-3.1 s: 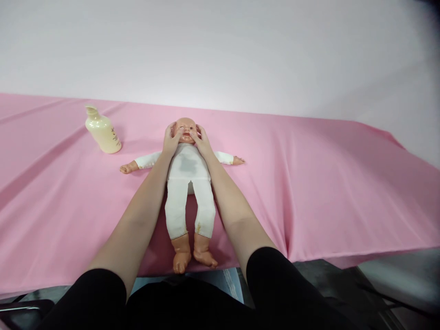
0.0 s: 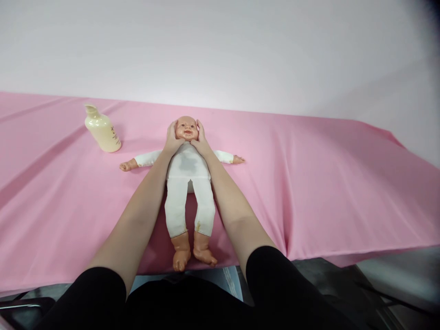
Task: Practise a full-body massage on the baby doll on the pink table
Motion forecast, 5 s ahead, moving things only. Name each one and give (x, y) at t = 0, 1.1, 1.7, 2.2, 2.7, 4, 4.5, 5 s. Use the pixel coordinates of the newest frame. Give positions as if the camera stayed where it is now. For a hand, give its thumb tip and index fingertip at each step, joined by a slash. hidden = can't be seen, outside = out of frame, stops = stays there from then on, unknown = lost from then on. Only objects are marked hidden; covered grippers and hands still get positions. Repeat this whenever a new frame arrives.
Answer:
left hand: (186, 140)/(178, 120) (191, 138)/(178, 120) (178, 126)/(179, 121) (177, 130)/(177, 123) (179, 135)/(177, 123) (178, 132)/(179, 120) (178, 125)/(178, 121) (186, 128)/(187, 124)
right hand: (187, 139)/(197, 119) (187, 136)/(196, 118) (197, 128)/(195, 120) (197, 128)/(195, 125) (195, 133)/(195, 124) (192, 136)/(197, 124) (196, 129)/(195, 123) (195, 129)/(189, 124)

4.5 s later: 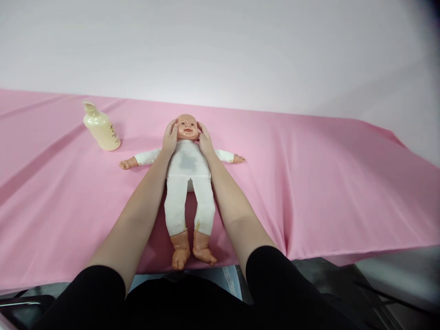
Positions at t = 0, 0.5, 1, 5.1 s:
left hand: (178, 124)/(178, 120) (186, 127)/(187, 123) (185, 128)/(182, 125) (184, 135)/(178, 119)
right hand: (196, 127)/(196, 122) (196, 128)/(189, 123) (195, 129)/(194, 127) (190, 135)/(196, 122)

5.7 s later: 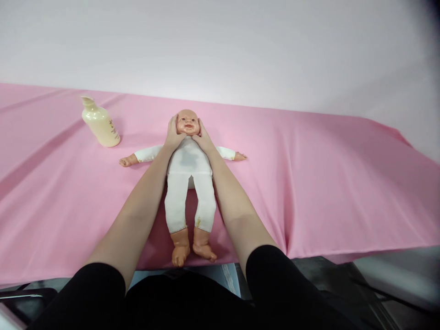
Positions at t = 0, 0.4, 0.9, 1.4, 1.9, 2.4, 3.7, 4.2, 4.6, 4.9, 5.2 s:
pale yellow lotion pump bottle: (101, 124) (101, 124) (101, 124) (101, 124) (101, 124) (101, 124) hidden (92, 127) (92, 126) (96, 126) (103, 125)
left hand: (186, 135)/(178, 115) (187, 133)/(179, 114) (190, 128)/(180, 114) (177, 121)/(179, 115) (178, 122)/(178, 117) (185, 132)/(185, 115) unknown
right hand: (188, 133)/(198, 117) (186, 134)/(200, 117) (189, 129)/(199, 116) (199, 122)/(197, 117) (198, 122)/(195, 119) (188, 133)/(196, 114) stops

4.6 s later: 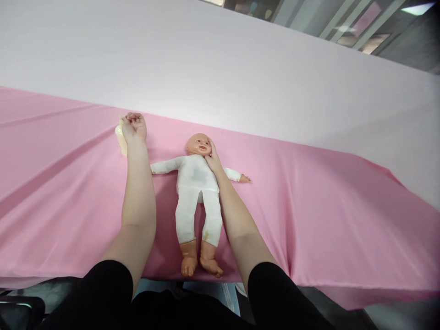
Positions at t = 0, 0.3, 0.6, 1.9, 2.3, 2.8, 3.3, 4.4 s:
pale yellow lotion pump bottle: (122, 138) (126, 137) (132, 138) (142, 137) stops
left hand: (120, 115)/(124, 118) (126, 114)/(131, 117) (137, 115)/(141, 119) (138, 116)/(144, 115) (143, 107)/(147, 118) (189, 128)/(187, 127) (204, 160)/(206, 157) (201, 174)/(205, 166)
right hand: (202, 153)/(208, 137) (201, 153)/(209, 137) (202, 154)/(208, 138) (202, 154)/(209, 136) (202, 153)/(208, 136) (202, 153)/(207, 137) (203, 156)/(206, 144) (205, 171)/(203, 164)

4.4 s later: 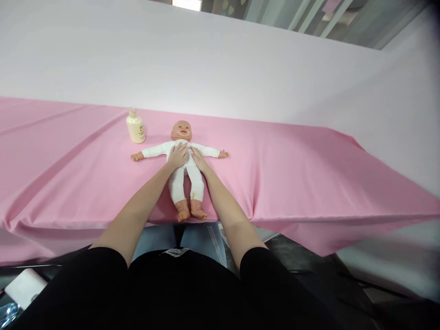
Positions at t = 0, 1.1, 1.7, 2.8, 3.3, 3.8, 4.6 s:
left hand: (187, 154)/(191, 148) (186, 164)/(187, 153) (185, 163)/(186, 153) (178, 158)/(178, 150) stops
right hand: (190, 151)/(190, 147) (185, 165)/(183, 155) (183, 153)/(192, 146) (182, 162)/(179, 151) (179, 167)/(175, 155) (181, 163)/(181, 153) (187, 155)/(192, 146)

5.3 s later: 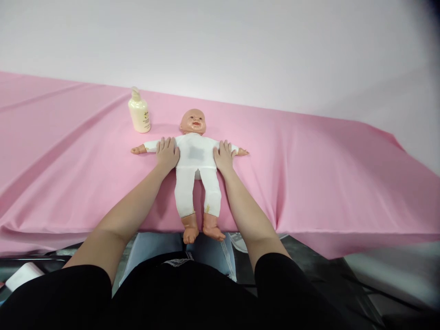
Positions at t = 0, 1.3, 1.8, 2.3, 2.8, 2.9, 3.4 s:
right hand: (216, 148)/(221, 141) (208, 147)/(211, 141) (202, 150)/(207, 141) (195, 158)/(198, 143) (188, 168)/(182, 156) (188, 169)/(180, 160) (189, 165)/(181, 160)

